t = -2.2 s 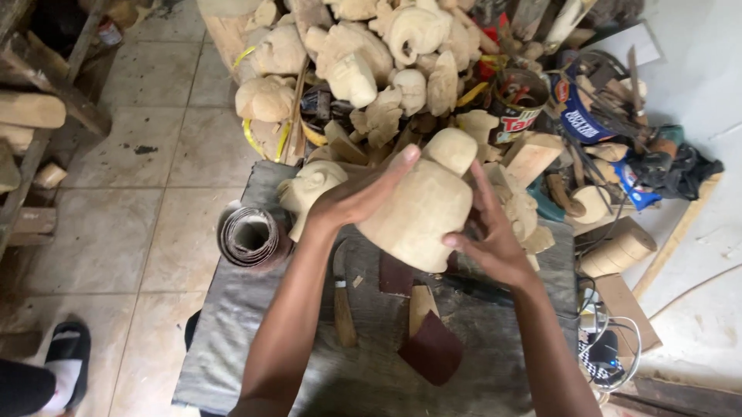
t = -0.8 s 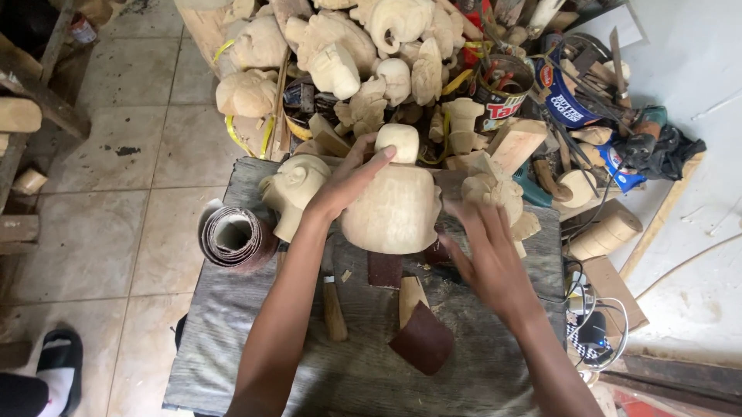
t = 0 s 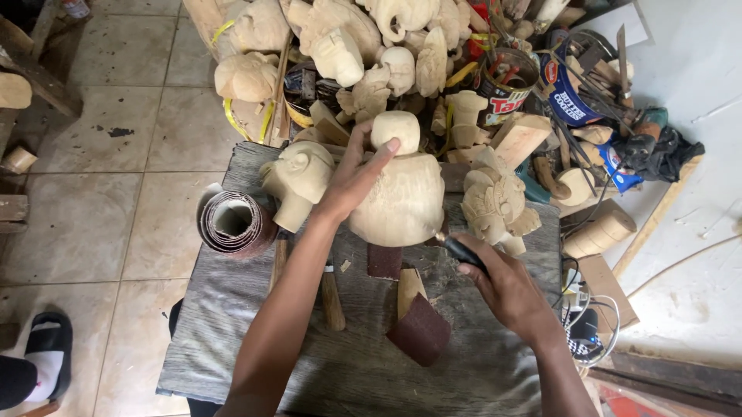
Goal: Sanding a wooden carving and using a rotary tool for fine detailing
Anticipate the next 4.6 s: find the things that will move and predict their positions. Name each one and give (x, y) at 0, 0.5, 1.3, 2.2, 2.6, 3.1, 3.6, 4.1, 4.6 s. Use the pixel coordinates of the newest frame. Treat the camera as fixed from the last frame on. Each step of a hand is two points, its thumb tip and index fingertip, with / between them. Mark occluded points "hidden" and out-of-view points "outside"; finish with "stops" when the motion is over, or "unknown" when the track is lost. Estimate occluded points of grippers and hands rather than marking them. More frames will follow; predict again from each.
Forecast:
black rotary tool: (468, 256) (442, 229) (447, 223) (447, 225) (436, 224) (439, 202) (427, 192) (427, 188) (428, 195)
left hand: (395, 141)/(384, 126) (382, 145)/(378, 130) (386, 152)/(371, 112) (380, 141)/(378, 109) (381, 135)/(379, 102) (367, 144)/(374, 122) (366, 141)/(376, 122) stops
right hand: (458, 267)/(452, 234) (439, 243)/(428, 188) (456, 246)/(453, 205) (435, 280)/(442, 201) (437, 282)/(445, 206) (440, 223)/(434, 184) (432, 200)/(417, 166) (431, 198)/(414, 174) (436, 204)/(415, 183)

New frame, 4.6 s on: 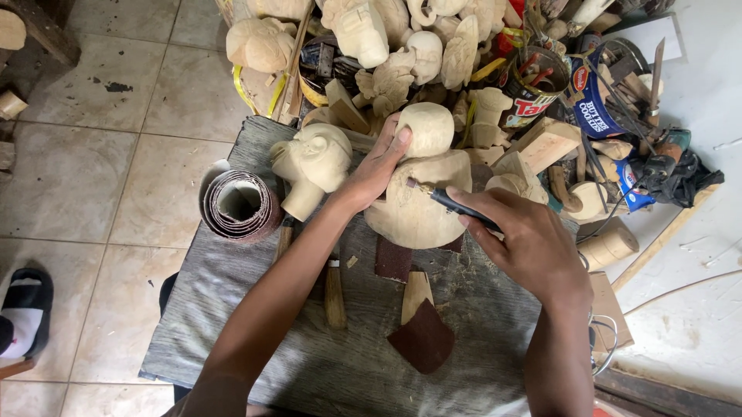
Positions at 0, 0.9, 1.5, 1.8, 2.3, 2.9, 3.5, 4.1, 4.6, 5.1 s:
black rotary tool: (468, 208) (482, 190) (485, 189) (488, 188) (490, 186) (482, 192) (482, 187) (479, 192) (481, 198) (484, 199)
left hand: (393, 134)/(408, 121) (395, 136)/(407, 121) (396, 135)/(409, 120) (397, 134)/(409, 119) (400, 134)/(412, 117) (403, 131)/(404, 112) (403, 132)/(397, 111) (403, 132)/(396, 111) (402, 131)/(397, 113) (404, 132)/(414, 116)
right hand: (470, 216)/(450, 191) (472, 194)/(450, 171) (483, 200)/(455, 181) (483, 197)/(458, 179) (486, 199)/(460, 176) (497, 206)/(449, 170) (501, 198)/(445, 167) (505, 205)/(441, 173) (496, 207)/(441, 182) (502, 212)/(445, 184)

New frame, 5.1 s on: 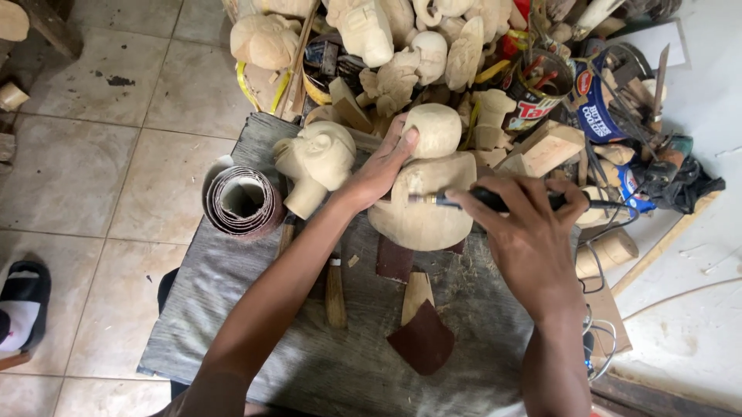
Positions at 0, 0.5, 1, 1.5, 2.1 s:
black rotary tool: (489, 202) (485, 204) (490, 197) (499, 189) (491, 188)
right hand: (506, 215)/(451, 186) (497, 222)/(446, 193) (506, 213)/(453, 179) (502, 205)/(463, 171) (501, 204)/(454, 169)

